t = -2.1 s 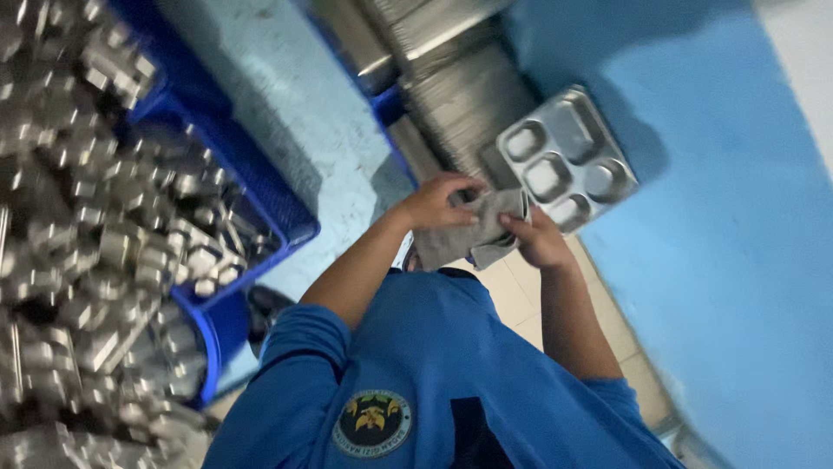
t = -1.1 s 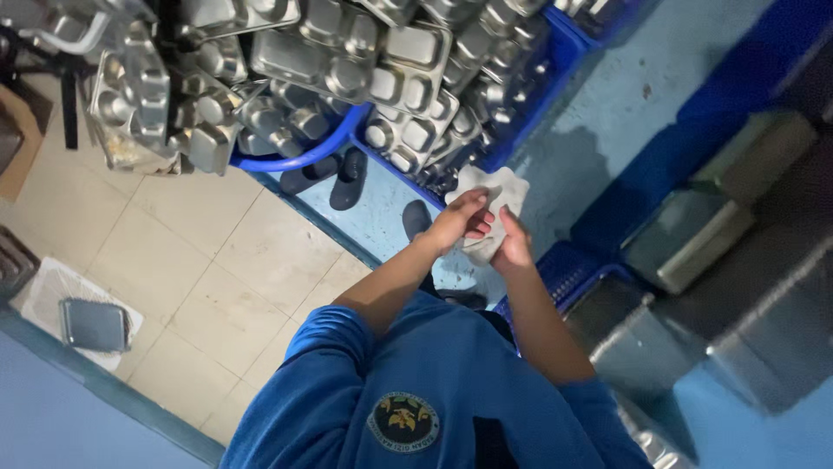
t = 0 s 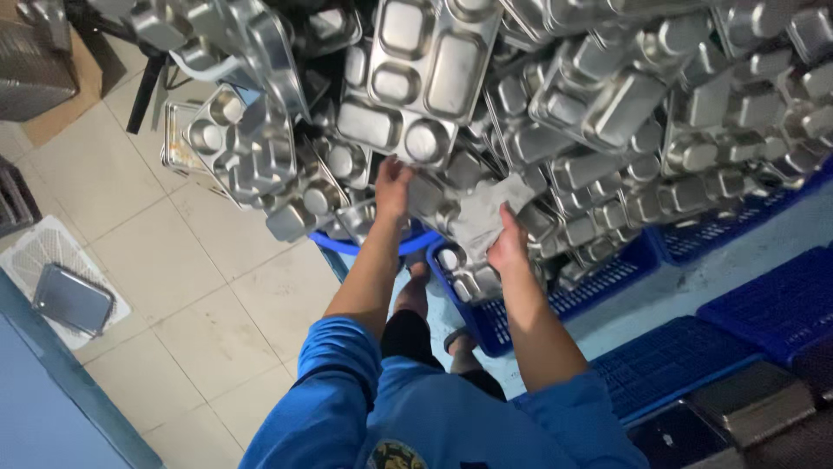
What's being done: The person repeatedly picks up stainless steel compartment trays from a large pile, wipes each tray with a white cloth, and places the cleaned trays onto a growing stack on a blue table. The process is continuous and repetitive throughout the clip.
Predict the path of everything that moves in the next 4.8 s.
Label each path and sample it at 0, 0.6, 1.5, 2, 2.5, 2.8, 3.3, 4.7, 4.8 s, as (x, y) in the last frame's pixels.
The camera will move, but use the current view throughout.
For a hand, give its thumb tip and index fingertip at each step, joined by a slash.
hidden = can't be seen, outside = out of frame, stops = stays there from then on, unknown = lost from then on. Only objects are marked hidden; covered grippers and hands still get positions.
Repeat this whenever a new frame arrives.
white cloth: (488, 215) (485, 138) (483, 158) (488, 222) (559, 339) (602, 409) outside (589, 408) (596, 410)
steel compartment tray: (432, 50) (442, 60) (440, 79) (441, 139) (634, 297) (785, 399) (705, 442) (725, 361) (726, 353)
left hand: (412, 168)/(397, 154) (398, 116)/(377, 107) (396, 148)/(381, 131) (361, 143)/(383, 131) (606, 317)/(624, 270) (695, 392)/(737, 368) (633, 424)/(672, 389) (631, 369)/(660, 335) (611, 354)/(647, 323)
right hand: (505, 204)/(491, 197) (489, 116)/(498, 123) (498, 124)/(492, 130) (506, 177)/(491, 177) (606, 326)/(592, 311) (603, 413)/(599, 403) (660, 458)/(692, 441) (563, 424)/(638, 416) (569, 419)/(643, 408)

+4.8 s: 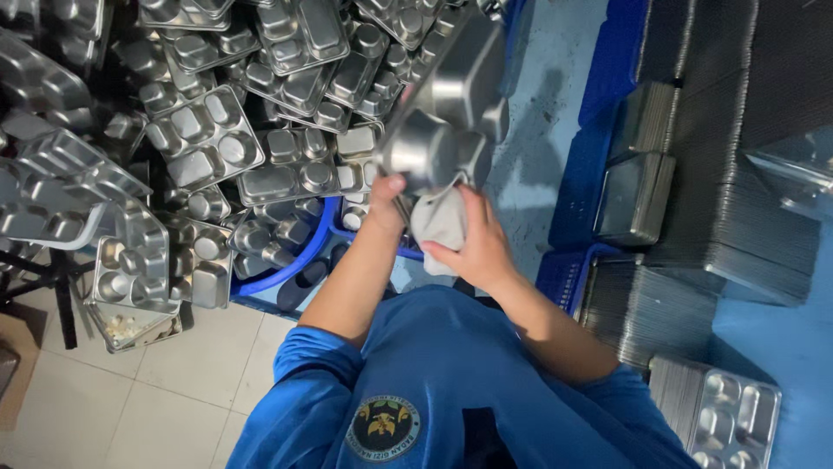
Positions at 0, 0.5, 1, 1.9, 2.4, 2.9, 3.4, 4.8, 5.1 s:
white cloth: (439, 227) (463, 197) (591, 116) (501, 197) (483, 167) (503, 220) (511, 303) (629, 440) outside
steel compartment tray: (445, 111) (441, 144) (486, 175) (383, 176) (399, 172) (384, 168) (543, 190) (751, 436) outside
left hand: (391, 178)/(413, 144) (366, 190)/(397, 152) (412, 258)/(457, 162) (272, 229)/(315, 176) (311, 237)/(336, 183) (278, 205)/(310, 164) (483, 261)/(510, 190) (724, 438)/(718, 420) (699, 436)/(696, 428)
right hand: (432, 250)/(460, 196) (473, 209)/(477, 169) (632, 150)/(594, 105) (507, 151)/(495, 141) (485, 163)/(484, 142) (515, 240)/(512, 219) (552, 288)/(532, 266) outside/(667, 467) outside

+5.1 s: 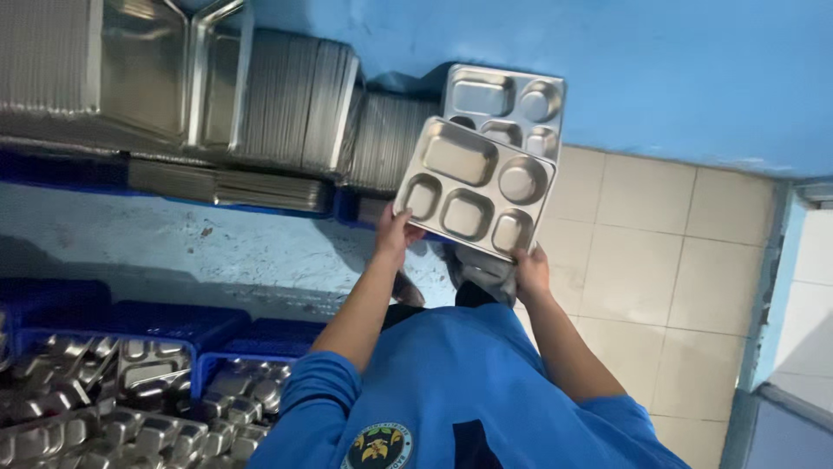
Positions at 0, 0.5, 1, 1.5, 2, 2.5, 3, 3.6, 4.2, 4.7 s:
white cloth: (485, 274) (508, 213) (386, 290) (332, 444) (328, 460) (320, 467) outside outside outside outside
steel compartment tray: (475, 189) (475, 124) (475, 124) hidden hidden hidden hidden hidden hidden hidden
left hand: (410, 210)/(407, 201) (424, 179)/(406, 166) (386, 300)/(376, 282) (347, 429)/(321, 424) outside outside outside outside outside outside
right hand: (511, 249)/(513, 238) (512, 192)/(509, 194) (389, 273)/(380, 267) (313, 403)/(320, 415) (299, 460)/(307, 468) outside outside outside outside outside

